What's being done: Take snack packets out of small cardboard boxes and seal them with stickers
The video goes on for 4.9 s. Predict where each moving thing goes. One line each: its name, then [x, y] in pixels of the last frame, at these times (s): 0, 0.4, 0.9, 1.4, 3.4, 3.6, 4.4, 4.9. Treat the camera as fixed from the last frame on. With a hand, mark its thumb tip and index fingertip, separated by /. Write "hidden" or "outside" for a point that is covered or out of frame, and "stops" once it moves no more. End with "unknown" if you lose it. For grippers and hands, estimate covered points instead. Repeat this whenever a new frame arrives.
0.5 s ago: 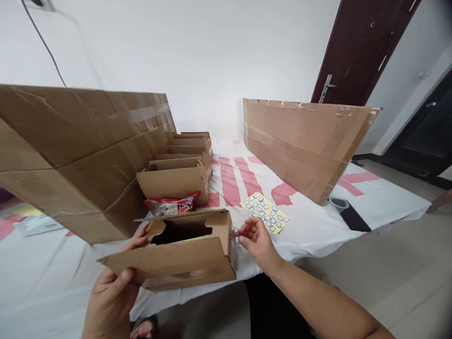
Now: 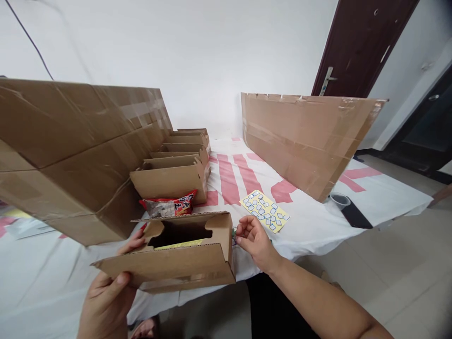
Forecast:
small brown cardboard box: [180, 252] [181, 253] [183, 254] [184, 253] [202, 237] stops
left hand: [132, 267]/[138, 245] [136, 265]/[141, 245] [140, 264]/[146, 245] [139, 265]/[144, 245] [170, 306]/[168, 306] [239, 302]/[246, 299] [235, 296]/[242, 300] [235, 287]/[238, 289]
right hand: [235, 243]/[241, 224] [238, 241]/[244, 223] [283, 198]/[286, 197] [278, 200]/[279, 199] [264, 300]/[266, 299] [258, 296]/[257, 296] [243, 295]/[245, 293] [242, 303]/[238, 281]

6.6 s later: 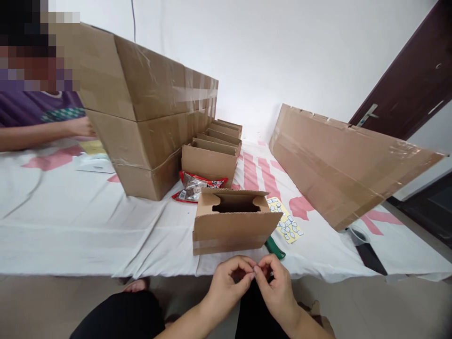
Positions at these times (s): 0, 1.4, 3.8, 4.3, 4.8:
left hand: [254, 274]/[252, 277] [254, 274]/[245, 271] [211, 241]/[188, 204] [208, 253]/[196, 198] [204, 248]/[190, 199]
right hand: [256, 268]/[258, 272] [254, 278]/[255, 282] [304, 213]/[296, 213] [240, 220]/[237, 215] [233, 213]/[230, 208]

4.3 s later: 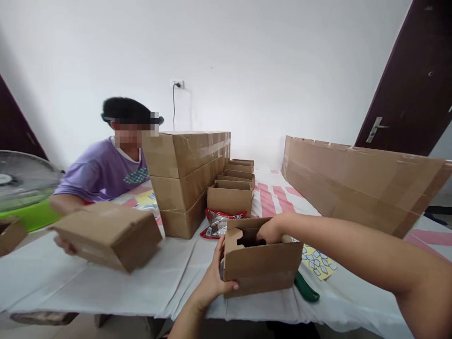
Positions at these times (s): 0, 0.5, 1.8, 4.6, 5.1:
small brown cardboard box: [261, 261] [259, 261] [241, 245] [241, 245] [243, 201]
yellow snack box: hidden [246, 242] [259, 172] [251, 264] [223, 227]
left hand: [236, 287]/[222, 233] [232, 282]/[217, 235] [256, 179]/[247, 172] [253, 262]/[257, 243] [256, 237]/[266, 224]
right hand: [262, 252]/[258, 247] [254, 244]/[251, 239] [270, 181]/[270, 172] [271, 282]/[278, 260] [266, 289]/[268, 269]

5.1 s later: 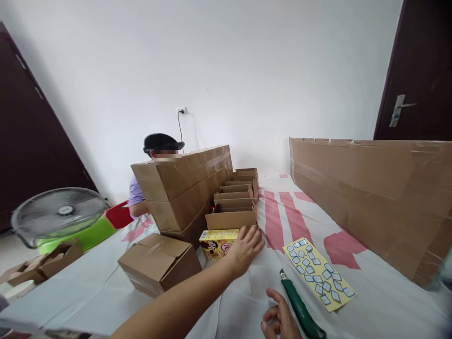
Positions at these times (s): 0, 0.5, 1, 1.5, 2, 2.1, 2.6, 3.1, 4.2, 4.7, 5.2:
small brown cardboard box: [232, 218] [220, 216] stops
small taped cardboard box: [160, 266] [160, 266] [160, 266] [183, 294] [218, 294] [218, 297] [218, 303] [214, 306] [213, 294] [221, 291] [224, 295]
green utility knife: [301, 306] [301, 306] [301, 306] [301, 306] [292, 301] [293, 302] [229, 269] [204, 265] [272, 284] [287, 307] [287, 307]
left hand: [252, 255]/[263, 240] [247, 247]/[252, 238] [176, 227]/[174, 227] [174, 265]/[168, 259] [201, 264]/[207, 251] [198, 267]/[206, 253] [187, 273]/[201, 257] [186, 273]/[199, 258] [187, 271]/[199, 255] [192, 269]/[202, 255] [188, 302]/[189, 291]

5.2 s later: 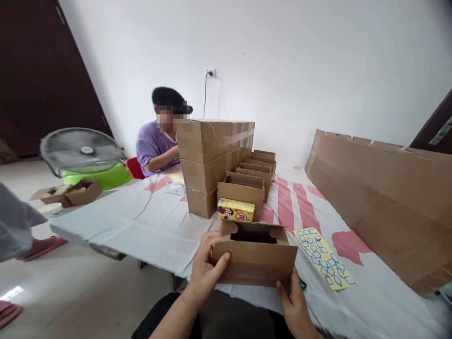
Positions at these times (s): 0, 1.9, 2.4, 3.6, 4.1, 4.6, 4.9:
small taped cardboard box: [254, 254] [250, 234] [255, 227] [261, 229] stops
left hand: [226, 252]/[225, 244] [225, 245]/[230, 243] [221, 243]/[226, 224] [237, 298]/[238, 300] [254, 316]/[255, 312] [249, 316]/[253, 317] [250, 319]/[253, 318]

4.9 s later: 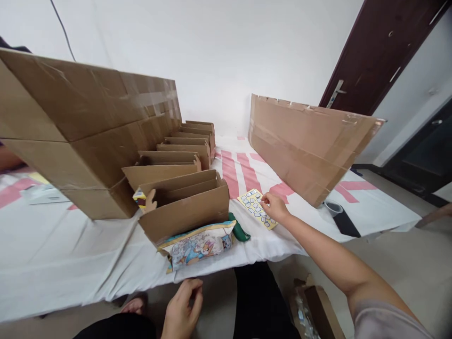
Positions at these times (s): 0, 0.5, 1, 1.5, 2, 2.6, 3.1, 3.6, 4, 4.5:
small taped cardboard box: [185, 207] [185, 207] [185, 207] [185, 207] [162, 219] [154, 212] [160, 206] [164, 195] stops
blue cartoon snack packet: [198, 247] [198, 246] [171, 160] [218, 216] [182, 259] [185, 252] [187, 246] [195, 237] [197, 242] [179, 227]
left hand: [200, 290]/[203, 287] [180, 273]/[164, 258] [145, 170]/[138, 157] [171, 238]/[167, 210] [140, 241]/[112, 228] [135, 258]/[150, 235] [139, 243]/[154, 226] [152, 227]/[164, 213] [192, 256]/[199, 226] [165, 235]/[181, 212]
right hand: [262, 202]/[261, 202] [228, 250]/[226, 225] [201, 158]/[203, 145] [243, 191]/[237, 188] [205, 230]/[203, 232] [211, 240]/[205, 238] [212, 239]/[212, 229] [213, 240]/[216, 226] [207, 248]/[206, 230] [209, 246]/[208, 230]

